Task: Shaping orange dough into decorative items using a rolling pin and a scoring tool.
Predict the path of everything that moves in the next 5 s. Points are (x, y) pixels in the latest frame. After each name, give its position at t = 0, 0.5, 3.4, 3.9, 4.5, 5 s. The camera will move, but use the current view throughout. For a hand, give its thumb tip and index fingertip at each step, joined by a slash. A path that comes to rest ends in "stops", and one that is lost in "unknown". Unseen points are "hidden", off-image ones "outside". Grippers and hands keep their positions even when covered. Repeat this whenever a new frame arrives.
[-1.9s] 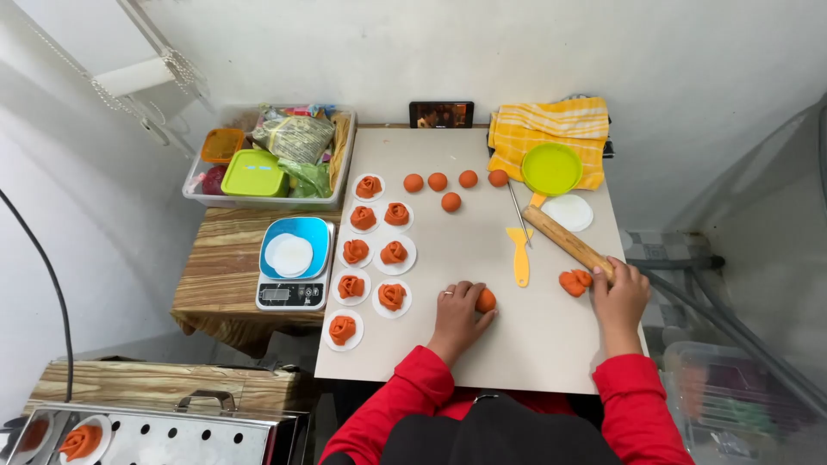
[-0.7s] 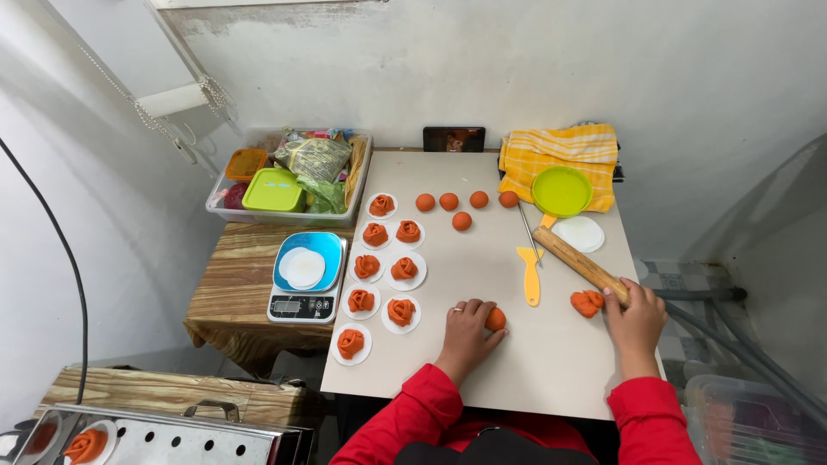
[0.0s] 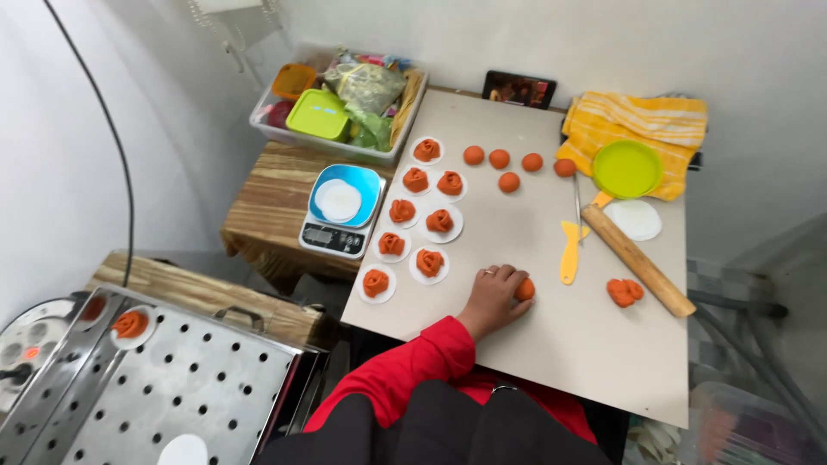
wooden rolling pin: (637, 260) (637, 260) (637, 260) (637, 260) (649, 251) (548, 272)
left hand: (528, 302)/(525, 276) (525, 300)/(524, 272) (528, 299)/(527, 274) (532, 298)/(533, 275) (530, 298)/(532, 276) (500, 269)/(495, 252)
right hand: (746, 329)/(762, 330) (726, 323)/(736, 322) unknown

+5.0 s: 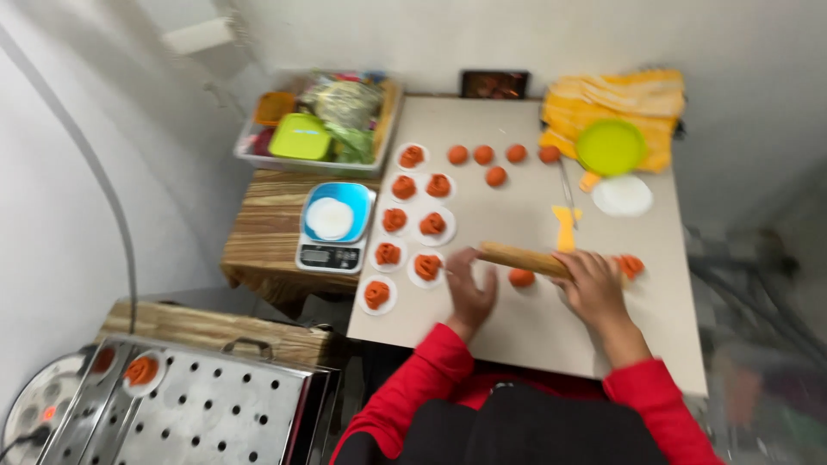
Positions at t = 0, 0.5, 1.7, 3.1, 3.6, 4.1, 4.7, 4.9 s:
wooden rolling pin: (543, 264) (543, 272) (537, 287) (534, 274) (533, 277) (534, 255) (538, 293) (570, 286)
left hand: (494, 268)/(485, 252) (500, 250)/(501, 246) (507, 280)/(504, 258) (503, 259)/(495, 239) (508, 266)/(495, 236) (511, 229)/(494, 197) (486, 275)/(491, 250) (492, 268)/(495, 243)
right hand: (550, 281)/(555, 254) (540, 272)/(541, 261) (549, 281)/(550, 256) (535, 260)/(545, 239) (533, 267)/(547, 244) (532, 232)/(553, 200) (547, 305)/(555, 282) (568, 302)/(590, 282)

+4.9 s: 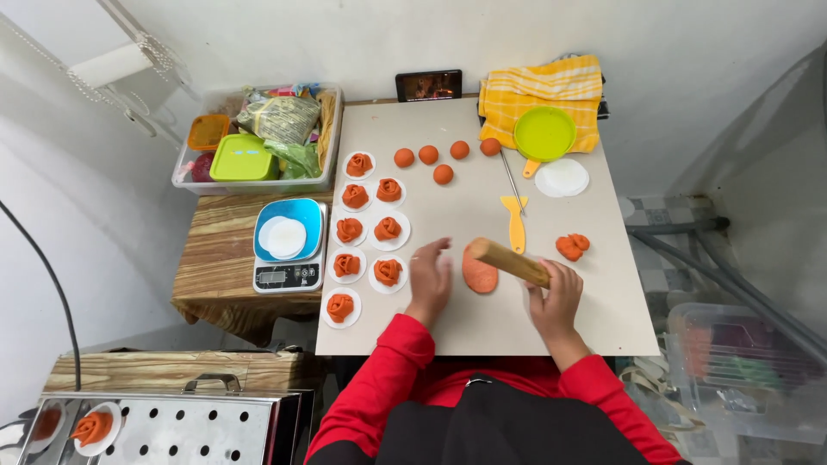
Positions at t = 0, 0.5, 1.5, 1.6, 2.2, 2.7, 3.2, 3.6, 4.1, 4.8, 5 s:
wooden rolling pin: (519, 267) (527, 271) (533, 264) (533, 263) (526, 263) (527, 262) (493, 273) (495, 275) (495, 270) (494, 250) (497, 262)
orange dough piece: (479, 267) (482, 271) (485, 280) (489, 281) (467, 274) (485, 268) stops
left hand: (445, 261)/(445, 236) (479, 257)/(478, 253) (472, 279)/(465, 269) (480, 279)/(475, 266) (451, 279)/(443, 266) (474, 261)/(471, 253) (424, 254)/(425, 238) (467, 263)/(456, 242) (462, 257)/(453, 228) (465, 232)/(443, 203) (467, 251)/(448, 225)
right hand: (521, 283)/(539, 261) (527, 285)/(547, 261) (532, 280)/(552, 259) (532, 279)/(552, 259) (528, 280)/(546, 258) (528, 278)/(547, 257) (503, 284)/(510, 263) (497, 285)/(507, 255) (518, 254)/(517, 233) (507, 221)/(517, 196) (513, 242)/(516, 218)

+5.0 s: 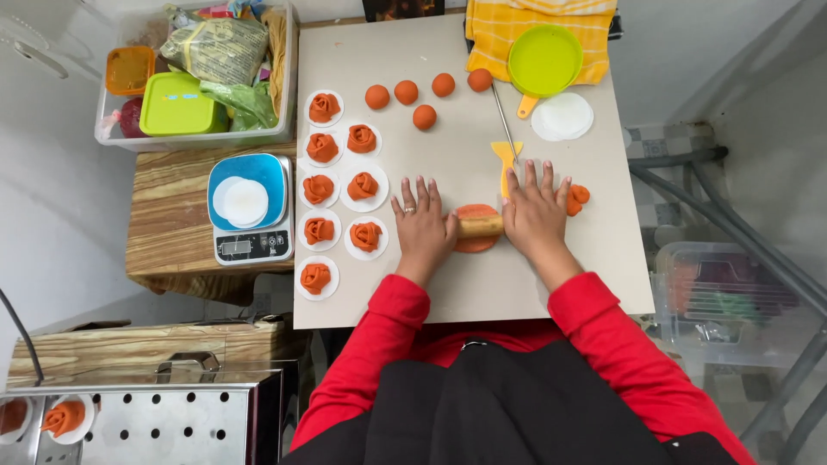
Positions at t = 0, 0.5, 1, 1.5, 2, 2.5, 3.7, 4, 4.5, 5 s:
wooden rolling pin: (488, 226) (488, 233) (483, 203) (487, 229) (481, 241) (470, 203) (479, 250) (478, 225) (470, 204) (475, 216)
left hand: (454, 215)/(432, 184) (461, 229)/(435, 195) (457, 169)/(422, 137) (466, 231)/(443, 197) (468, 252)/(438, 226) (451, 172)/(413, 142) (472, 263)/(435, 227) (466, 216)/(428, 178) (459, 180)/(417, 147) (466, 208)/(427, 171)
right hand: (507, 202)/(510, 173) (509, 218)/(513, 187) (496, 170)/(508, 135) (503, 216)/(505, 188) (485, 236)/(499, 218) (477, 165)/(488, 124) (489, 244)/(501, 211) (484, 198)/(493, 167) (471, 170)/(489, 134) (479, 188)/(492, 159)

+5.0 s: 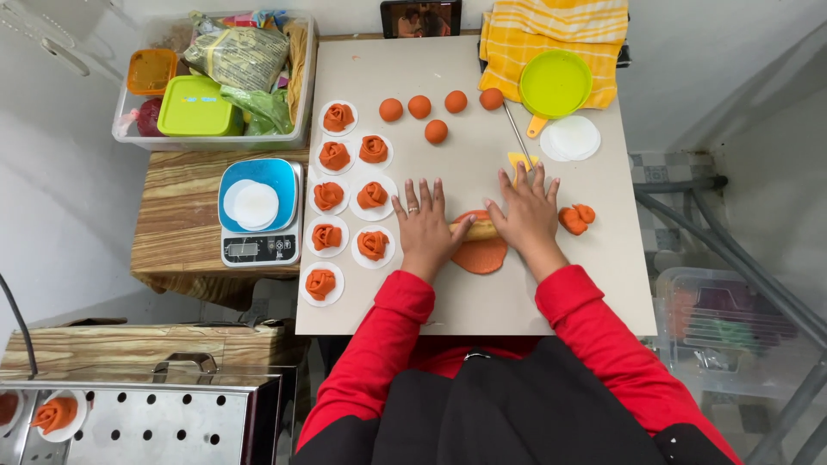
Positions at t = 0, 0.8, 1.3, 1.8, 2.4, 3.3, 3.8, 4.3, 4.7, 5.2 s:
wooden rolling pin: (483, 230) (483, 235) (480, 218) (480, 238) (488, 254) (482, 231) (530, 231) (575, 219) stops
orange dough piece: (478, 243) (478, 243) (478, 243) (478, 243) (478, 243) (478, 243) (478, 243) (480, 240) (483, 243) (496, 246)
left hand: (475, 221)/(438, 183) (477, 230)/(440, 191) (475, 200)/(431, 159) (477, 246)/(442, 205) (483, 279)/(448, 233) (473, 231)/(447, 196) (447, 236)/(438, 204) (478, 214)/(471, 213) (482, 222)/(479, 223) (472, 227)/(470, 216)
right hand: (488, 203)/(501, 175) (489, 209)/(499, 183) (482, 185)/(504, 149) (492, 222)/(501, 195) (497, 252)/(512, 217) (487, 212)/(503, 178) (540, 259)/(545, 244) (579, 250)/(568, 240) stops

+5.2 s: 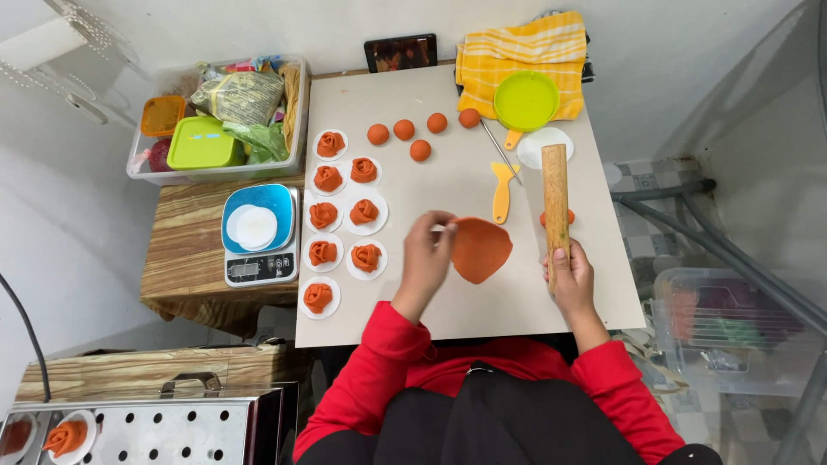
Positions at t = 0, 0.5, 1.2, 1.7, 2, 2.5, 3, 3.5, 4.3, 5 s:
wooden rolling pin: (557, 217) (532, 221) (470, 249) (467, 227) (468, 222) (471, 260) (464, 245) (459, 220) (462, 256) (459, 215)
orange dough piece: (479, 248) (457, 249) stops
left hand: (452, 228)/(450, 219) (404, 246)/(392, 225) (447, 216)/(426, 195) (442, 190)/(422, 170) (439, 181)/(418, 164) (446, 259)/(426, 230) (449, 244)/(422, 212) (443, 193)/(408, 165) (456, 276)/(419, 237) (447, 189)/(411, 162)
right hand: (561, 246)/(552, 239) (534, 255)/(541, 241) (473, 243)/(489, 206) (475, 200)/(488, 176) (475, 192)/(489, 167) (481, 265)/(489, 236) (471, 251)/(484, 217) (457, 196)/(477, 165) (472, 274)/(495, 229) (455, 187)/(482, 151)

